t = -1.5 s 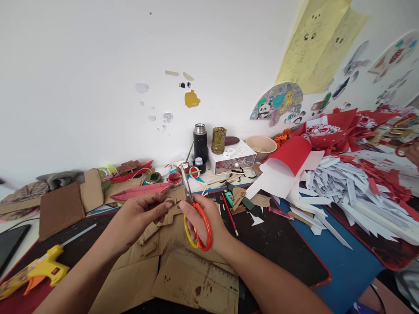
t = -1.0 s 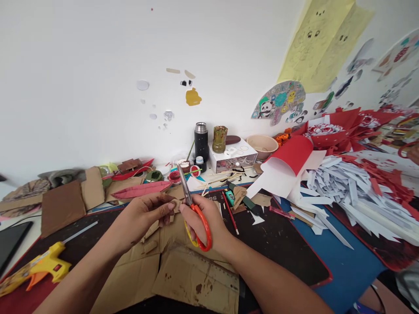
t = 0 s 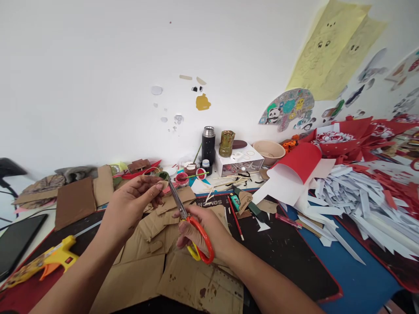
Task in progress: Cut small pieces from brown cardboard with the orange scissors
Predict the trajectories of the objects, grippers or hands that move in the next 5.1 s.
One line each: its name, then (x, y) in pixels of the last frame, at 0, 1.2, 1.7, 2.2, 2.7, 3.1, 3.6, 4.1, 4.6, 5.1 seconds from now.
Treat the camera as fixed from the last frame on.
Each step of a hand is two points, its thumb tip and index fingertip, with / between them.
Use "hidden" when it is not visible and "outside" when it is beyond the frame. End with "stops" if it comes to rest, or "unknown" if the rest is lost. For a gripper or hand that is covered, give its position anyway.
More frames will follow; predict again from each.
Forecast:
small brown cardboard piece: (165, 186) (171, 192) stops
left hand: (168, 183)/(163, 184) (177, 192)/(172, 194) (179, 194)/(170, 191) (179, 194)/(167, 194) (178, 194)/(167, 196) (177, 193)/(166, 194) (177, 194)/(166, 195) (179, 194)/(166, 197) (180, 194)/(167, 197) (178, 193)/(170, 193)
right hand: (174, 223)/(170, 216) (170, 225)/(177, 229) (171, 225)/(178, 230) (171, 225)/(180, 231) (172, 225)/(187, 231) (173, 227)/(188, 231) (173, 226)/(189, 231) (174, 224)/(193, 231) (179, 219)/(194, 231) (181, 214)/(191, 228)

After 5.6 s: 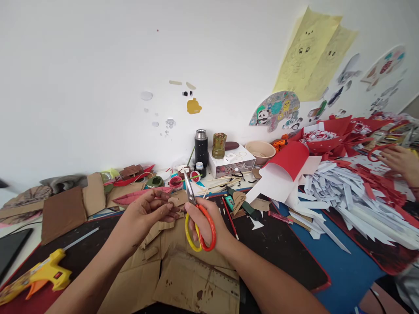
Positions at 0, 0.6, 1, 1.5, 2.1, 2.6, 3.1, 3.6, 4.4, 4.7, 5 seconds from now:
orange and yellow scissors: (196, 206) (193, 208) (184, 214) (184, 220) (184, 220) (185, 221) (186, 219) (188, 213) (184, 220) stops
small brown cardboard piece: (173, 202) (171, 201) (163, 194) (167, 199) stops
left hand: (178, 202)/(171, 202) (178, 201)/(172, 200) (167, 192)/(162, 192) (173, 197)/(165, 197) (176, 199)/(167, 199) (175, 200)/(165, 201) (173, 200)/(166, 199) (174, 200)/(169, 199) (172, 198)/(164, 198) stops
right hand: (182, 204)/(187, 215) (180, 204)/(185, 218) (176, 215)/(170, 223) (167, 228)/(173, 230) (168, 227)/(179, 232) (171, 224)/(190, 232) (175, 220)/(189, 231) (173, 215)/(181, 225) (166, 229)/(176, 233) stops

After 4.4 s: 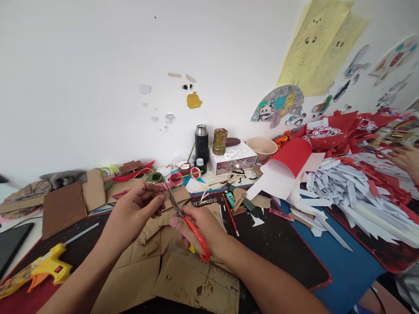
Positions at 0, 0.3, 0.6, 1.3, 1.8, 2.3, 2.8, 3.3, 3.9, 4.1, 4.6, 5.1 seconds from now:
orange and yellow scissors: (184, 216) (184, 216) (183, 216) (184, 217) (184, 217) (184, 217) (187, 214) (191, 209) (184, 214) (186, 211) (196, 203) (194, 207)
small brown cardboard piece: (164, 194) (166, 195) (165, 195) (165, 195) (166, 195) (166, 195) (166, 194) (168, 192) (162, 188) (162, 189) (181, 205) (177, 214)
left hand: (171, 194)/(163, 194) (172, 196)/(164, 196) (170, 195)/(164, 195) (170, 196)/(163, 194) (169, 196)/(163, 195) (171, 197)/(164, 196) (172, 194)/(166, 194) (173, 192)/(169, 192) (166, 188)/(163, 194) (166, 188)/(161, 198) (185, 204)/(178, 210) (180, 217)/(184, 210)
right hand: (166, 225)/(176, 229) (166, 223)/(178, 229) (164, 224)/(178, 229) (166, 225)/(181, 230) (165, 224)/(182, 231) (167, 221)/(184, 232) (174, 213)/(188, 226) (174, 208)/(181, 220) (171, 217)/(168, 218) (171, 213)/(172, 219) (181, 202)/(183, 208) (176, 208)/(182, 213)

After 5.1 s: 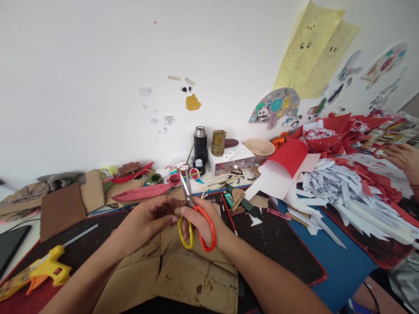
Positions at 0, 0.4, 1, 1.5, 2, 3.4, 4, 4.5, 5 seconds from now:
orange and yellow scissors: (194, 208) (195, 203) (195, 204) (196, 203) (188, 211) (183, 220) (183, 220) (185, 217) (194, 204)
small brown cardboard piece: (177, 214) (178, 207) (179, 208) (178, 209) (174, 203) (164, 196) (164, 196) (166, 196) (178, 206)
left hand: (180, 217)/(184, 210) (178, 213)/(176, 204) (178, 212)/(179, 206) (181, 208)/(177, 210) (180, 200)/(175, 208) (171, 196)/(164, 204) (172, 197)/(163, 205) (173, 196)/(168, 201) (180, 203)/(176, 199)
right hand: (176, 208)/(181, 213) (181, 203)/(184, 210) (180, 204)/(183, 210) (182, 202)/(185, 207) (171, 212)/(178, 217) (170, 223)/(182, 231) (175, 222)/(188, 229) (176, 218)/(186, 227) (179, 202)/(185, 213)

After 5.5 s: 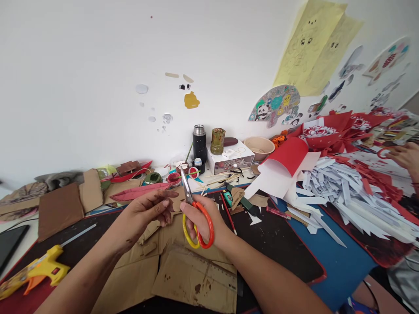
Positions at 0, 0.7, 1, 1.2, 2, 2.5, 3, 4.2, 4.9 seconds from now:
orange and yellow scissors: (192, 204) (192, 205) (192, 205) (191, 205) (193, 203) (191, 206) (190, 206) (182, 218) (190, 208)
small brown cardboard piece: (175, 205) (176, 206) (176, 206) (176, 207) (178, 207) (175, 210) (166, 198) (161, 190) (171, 197)
left hand: (173, 201)/(175, 200) (177, 210)/(180, 203) (177, 214)/(181, 201) (179, 214)/(180, 203) (175, 207)/(177, 208) (178, 205)/(174, 211) (171, 197)/(164, 210) (164, 190)/(158, 203) (176, 198)/(169, 212)
right hand: (175, 205)/(185, 213) (174, 206)/(182, 213) (175, 206)/(183, 213) (175, 206)/(182, 214) (179, 199)/(184, 211) (173, 207)/(183, 215) (177, 203)/(177, 215) (163, 224)/(171, 228) (173, 207)/(178, 216)

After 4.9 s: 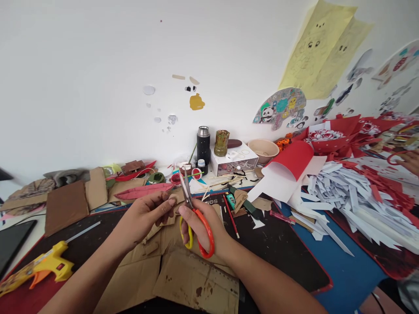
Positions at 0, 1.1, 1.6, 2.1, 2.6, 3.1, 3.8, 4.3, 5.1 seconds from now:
orange and yellow scissors: (192, 209) (195, 208) (195, 207) (195, 207) (193, 208) (187, 216) (184, 220) stops
small brown cardboard piece: (174, 198) (180, 210) (179, 207) (178, 209) (175, 207) (165, 192) stops
left hand: (180, 199)/(172, 212) (181, 214)/(183, 207) (179, 211)/(178, 204) (178, 214)/(182, 204) (177, 206)/(177, 208) (169, 193)/(168, 197) (168, 193)/(160, 202) (170, 196)/(161, 205) (169, 197)/(161, 206)
right hand: (177, 208)/(181, 217) (178, 208)/(183, 211) (179, 207)/(183, 210) (180, 209)/(180, 213) (177, 209)/(177, 213) (168, 221)/(175, 223) (167, 228)/(171, 226) (166, 230)/(171, 228) (166, 229)/(174, 232)

